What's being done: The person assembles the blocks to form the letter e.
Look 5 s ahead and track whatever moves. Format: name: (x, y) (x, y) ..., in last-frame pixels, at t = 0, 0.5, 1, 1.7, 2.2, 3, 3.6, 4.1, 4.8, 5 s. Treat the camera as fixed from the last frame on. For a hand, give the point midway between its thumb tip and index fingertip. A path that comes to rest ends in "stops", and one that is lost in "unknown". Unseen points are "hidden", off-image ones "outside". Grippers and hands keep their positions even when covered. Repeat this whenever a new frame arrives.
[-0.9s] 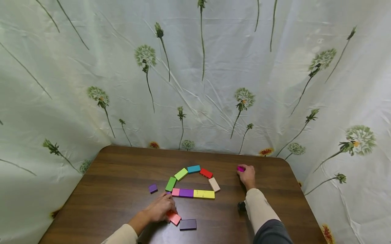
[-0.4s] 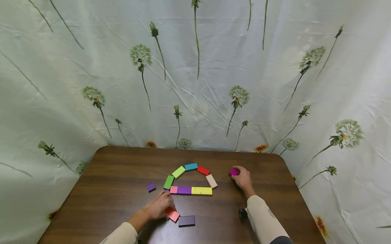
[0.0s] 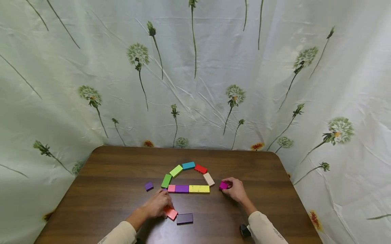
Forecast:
small magenta square block: (224, 185) (210, 201) (199, 213) (196, 217) stops
right hand: (221, 188) (207, 204) (197, 216) (193, 221) (193, 221) (192, 221) (190, 221) (182, 219) (196, 191) (195, 191)

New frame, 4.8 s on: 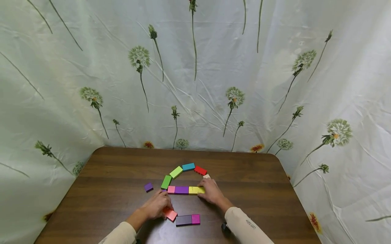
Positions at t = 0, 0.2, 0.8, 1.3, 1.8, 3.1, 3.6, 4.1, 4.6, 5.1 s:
small purple square block: (149, 187) (149, 187) (149, 187) (149, 187) (148, 187) (184, 205) (205, 215) (206, 219) stops
left hand: (167, 217) (167, 217) (168, 214) (151, 189) (147, 189) (184, 208) (204, 218) (206, 222) stops

